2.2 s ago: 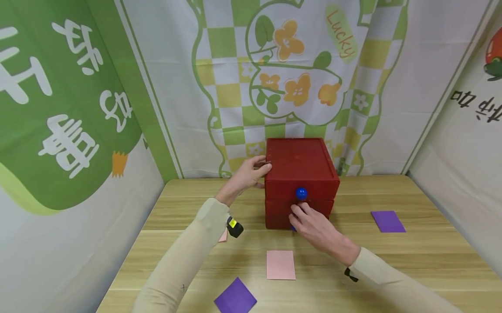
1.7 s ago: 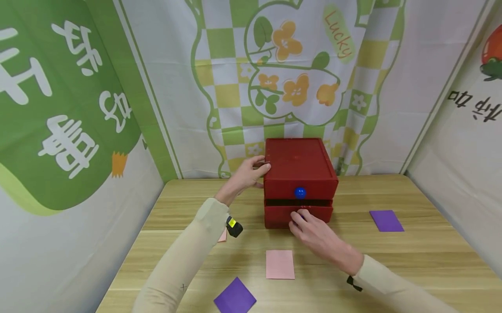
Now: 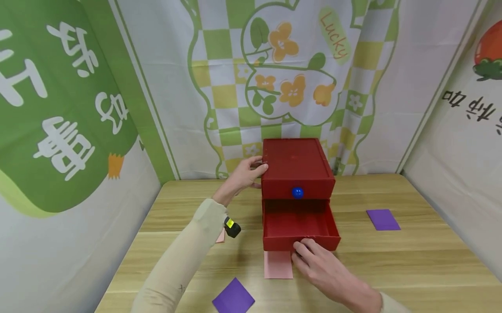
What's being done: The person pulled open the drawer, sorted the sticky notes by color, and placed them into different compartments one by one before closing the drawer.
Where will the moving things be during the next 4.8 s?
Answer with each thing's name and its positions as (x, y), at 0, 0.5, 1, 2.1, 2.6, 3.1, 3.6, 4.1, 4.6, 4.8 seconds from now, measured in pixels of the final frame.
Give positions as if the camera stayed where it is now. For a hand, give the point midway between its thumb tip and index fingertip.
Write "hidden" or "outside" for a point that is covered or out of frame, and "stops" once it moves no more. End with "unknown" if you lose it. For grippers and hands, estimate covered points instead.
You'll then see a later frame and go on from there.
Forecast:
right hand: (289, 258) (296, 248) (331, 205) (373, 204) (378, 214) (378, 215) (377, 216) (375, 213) stops

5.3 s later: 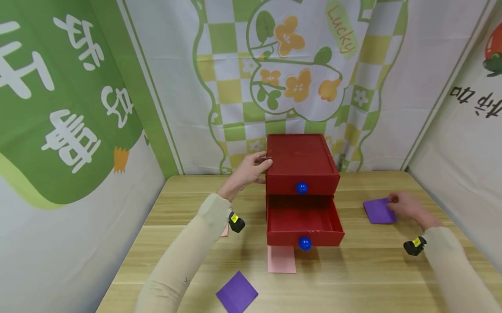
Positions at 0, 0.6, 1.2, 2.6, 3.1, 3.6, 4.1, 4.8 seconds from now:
purple sticky note: (380, 211) (380, 199) (369, 190) (325, 204) (316, 212) (316, 218) (313, 221) (313, 221)
right hand: (378, 204) (378, 190) (370, 183) (326, 196) (313, 201) (312, 204) (318, 198) (327, 163)

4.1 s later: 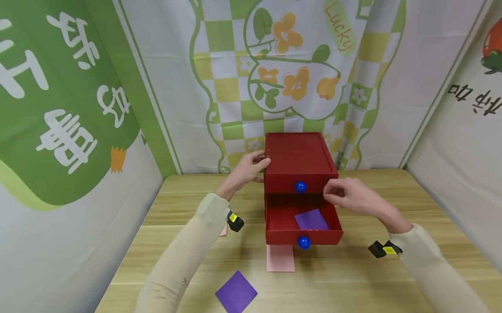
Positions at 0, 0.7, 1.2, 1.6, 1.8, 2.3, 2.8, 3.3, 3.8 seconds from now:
left hand: (261, 155) (262, 156) (253, 161) (240, 176) (239, 192) (243, 235) (241, 260) (246, 279) (241, 284)
right hand: (317, 197) (326, 162) (322, 158) stops

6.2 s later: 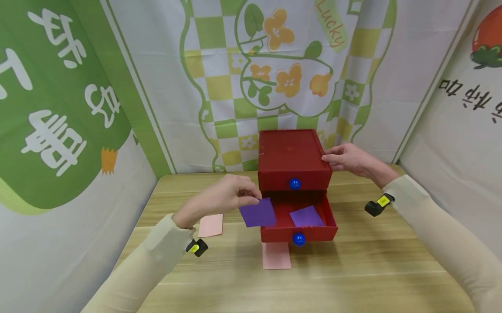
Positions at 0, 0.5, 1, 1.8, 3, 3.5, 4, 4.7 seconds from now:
purple sticky note: (257, 212) (274, 207) (279, 215) stops
left hand: (253, 202) (267, 197) (273, 203) (275, 204) (294, 243) (300, 252) (298, 251) (296, 245)

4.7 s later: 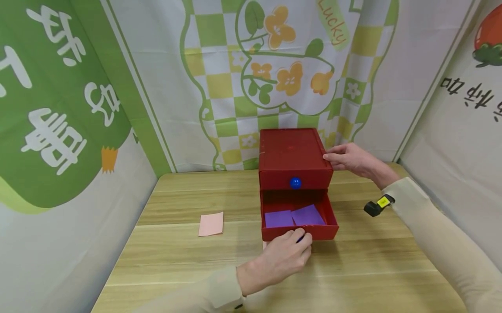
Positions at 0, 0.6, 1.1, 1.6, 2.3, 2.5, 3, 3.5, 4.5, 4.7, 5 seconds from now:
red drawer with blue knob: (299, 218) (298, 216) (298, 214) (296, 207) (294, 200) stops
left hand: (297, 244) (295, 239) (292, 239) (291, 223) (289, 210) (289, 209) (289, 206) (288, 207) (291, 224) stops

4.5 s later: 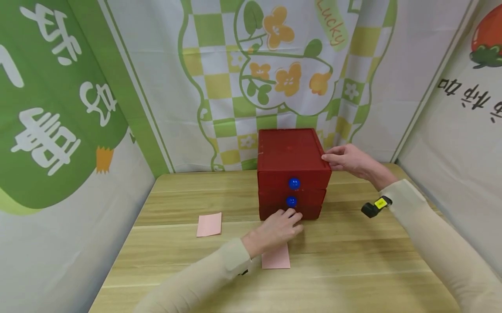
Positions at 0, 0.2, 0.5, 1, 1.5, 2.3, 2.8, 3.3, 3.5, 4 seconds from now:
red drawer with blue knob: (293, 213) (293, 213) (293, 212) (293, 213) (293, 217) (294, 222) (294, 226) stops
left hand: (290, 225) (288, 225) (287, 225) (285, 223) (288, 228) (288, 244) (291, 246) (292, 257) stops

